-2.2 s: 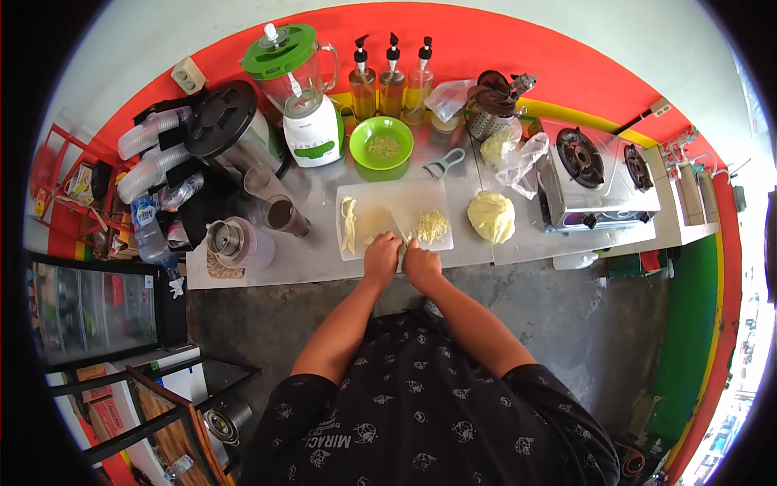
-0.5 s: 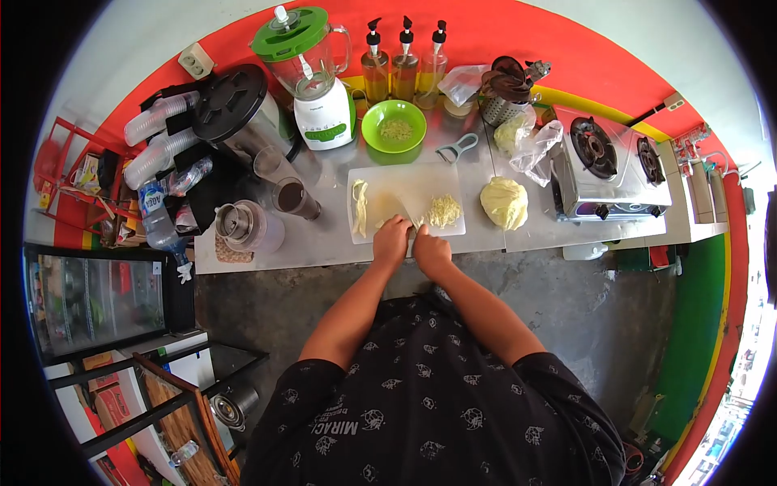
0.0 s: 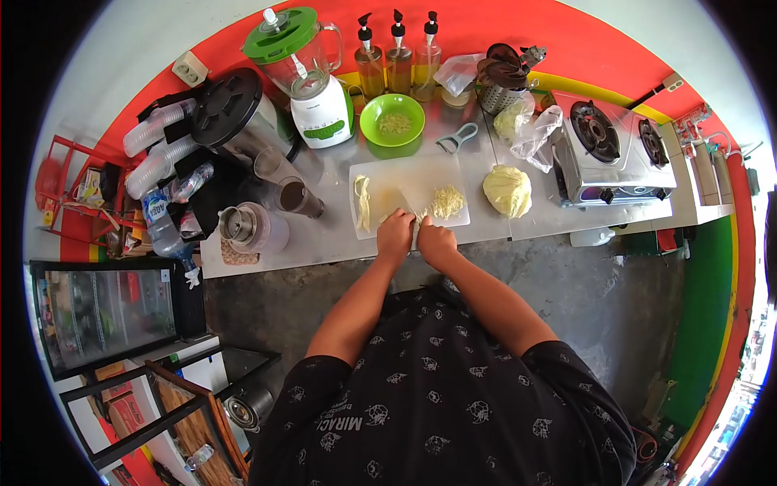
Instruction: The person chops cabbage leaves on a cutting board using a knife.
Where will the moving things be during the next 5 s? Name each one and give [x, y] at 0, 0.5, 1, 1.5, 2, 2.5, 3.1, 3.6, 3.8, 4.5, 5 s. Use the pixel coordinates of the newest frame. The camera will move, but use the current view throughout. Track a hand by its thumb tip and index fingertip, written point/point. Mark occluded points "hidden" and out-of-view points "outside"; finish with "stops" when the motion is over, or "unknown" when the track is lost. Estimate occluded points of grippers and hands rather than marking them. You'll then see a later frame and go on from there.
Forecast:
kitchen knife: [413, 211] [414, 214] [411, 211] [411, 211] [410, 212] [432, 203] [416, 210] stops
right hand: [425, 231]/[430, 225] [426, 237]/[431, 229] [423, 232]/[428, 225] [426, 235]/[430, 227] [425, 237]/[430, 230] [441, 228]/[446, 220] [430, 235]/[434, 228] stops

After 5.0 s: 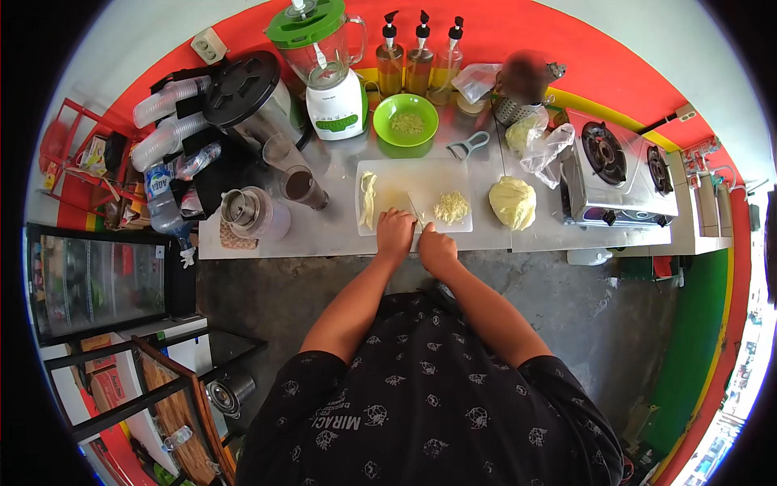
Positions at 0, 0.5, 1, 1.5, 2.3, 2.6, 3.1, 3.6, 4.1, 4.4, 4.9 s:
kitchen knife: [418, 215] [416, 214] [414, 212] [415, 215] [413, 214] [413, 216] [438, 213] [431, 220] [430, 221] stops
cabbage leaf piece: [398, 214] [409, 214] [409, 215] [401, 214] [399, 213] [400, 214] [409, 215] [420, 219] hidden hidden hidden
left hand: [412, 221]/[414, 222] [410, 217]/[412, 217] [409, 216]/[410, 218] [410, 219]/[412, 220] [409, 218]/[410, 218] [410, 218]/[409, 219] [422, 219]/[421, 217] [428, 219]/[427, 218] [428, 221]/[427, 221] stops
right hand: [426, 237]/[432, 231] [425, 237]/[431, 230] [424, 234]/[429, 227] [424, 240]/[430, 233] [423, 239]/[428, 231] [422, 241]/[428, 234] [450, 239]/[454, 229] [448, 241]/[449, 230] [441, 236]/[443, 227] stops

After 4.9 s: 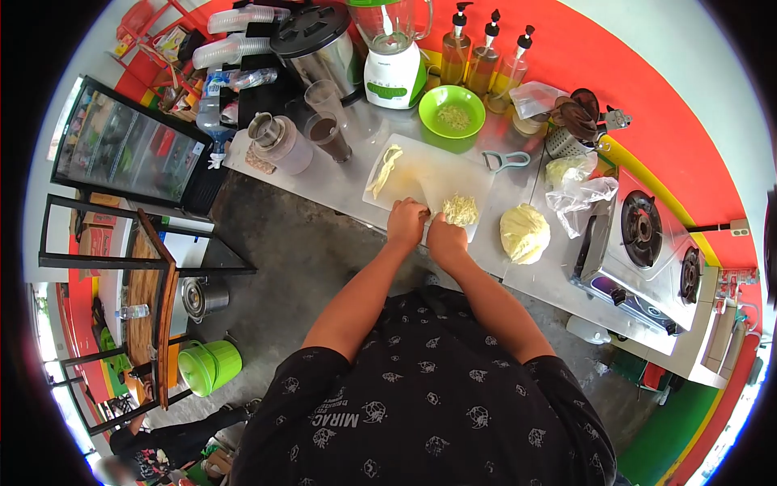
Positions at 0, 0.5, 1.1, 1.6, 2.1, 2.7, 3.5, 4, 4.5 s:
kitchen knife: [430, 210] [430, 210] [427, 207] [428, 211] [446, 211] [438, 216] [435, 214] stops
right hand: [436, 232]/[443, 224] [435, 236]/[442, 226] [434, 233]/[440, 224] [433, 233]/[442, 226] [453, 240]/[460, 229] [448, 240]/[453, 234] [440, 238]/[447, 232] [438, 232]/[445, 225] [438, 240]/[445, 231]

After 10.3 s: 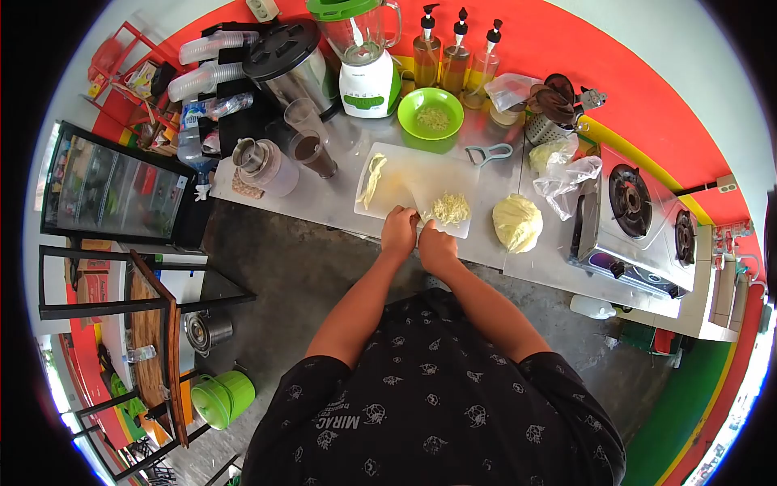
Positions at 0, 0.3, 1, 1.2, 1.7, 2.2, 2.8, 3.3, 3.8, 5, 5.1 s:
kitchen knife: [420, 214] [419, 213] [417, 211] [419, 215] [416, 209] [423, 205] [433, 205] [433, 208] [440, 202] [430, 219] [430, 216]
long cabbage leaf strip: [374, 181] [374, 181] [374, 181] [374, 181] [374, 181] [374, 181] [374, 181] [374, 181] [378, 181] [396, 219] [395, 219]
left hand: [415, 215]/[415, 216] [414, 215]/[414, 216] [415, 218]/[415, 218] [414, 216]/[414, 217] [414, 216]/[413, 218] [407, 215]/[409, 210] [407, 223]/[404, 216] [376, 212]/[370, 207] [375, 200]/[369, 200] [419, 209]/[419, 206] [418, 210]/[418, 208]
right hand: [427, 240]/[433, 231] [426, 243]/[433, 232] [427, 240]/[433, 229] [425, 244]/[432, 233] [423, 238]/[432, 227] [428, 236]/[436, 225] [442, 232]/[447, 227] [444, 234]/[449, 229] [451, 228]/[455, 221] [436, 243]/[447, 236] [435, 241]/[446, 235]

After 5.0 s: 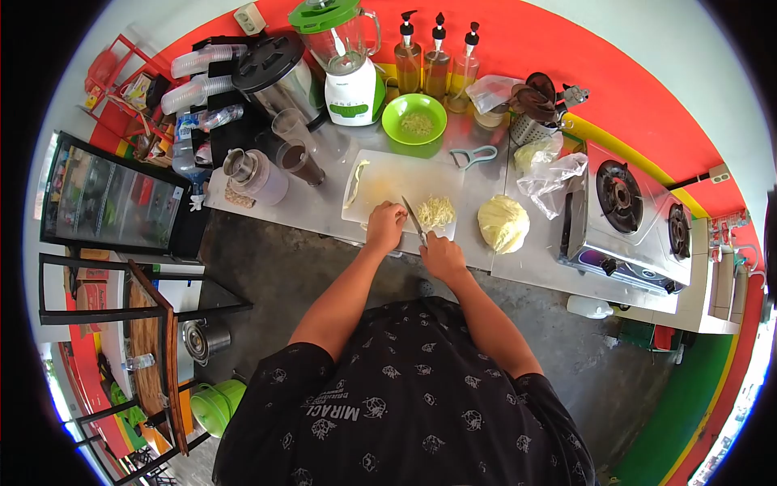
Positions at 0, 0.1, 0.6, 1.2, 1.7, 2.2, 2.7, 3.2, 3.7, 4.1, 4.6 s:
kitchen knife: [415, 222] [415, 219] [411, 217] [408, 215] stops
right hand: [422, 246]/[432, 239] [421, 244]/[432, 238] [421, 245]/[426, 237] [418, 241]/[422, 233] stops

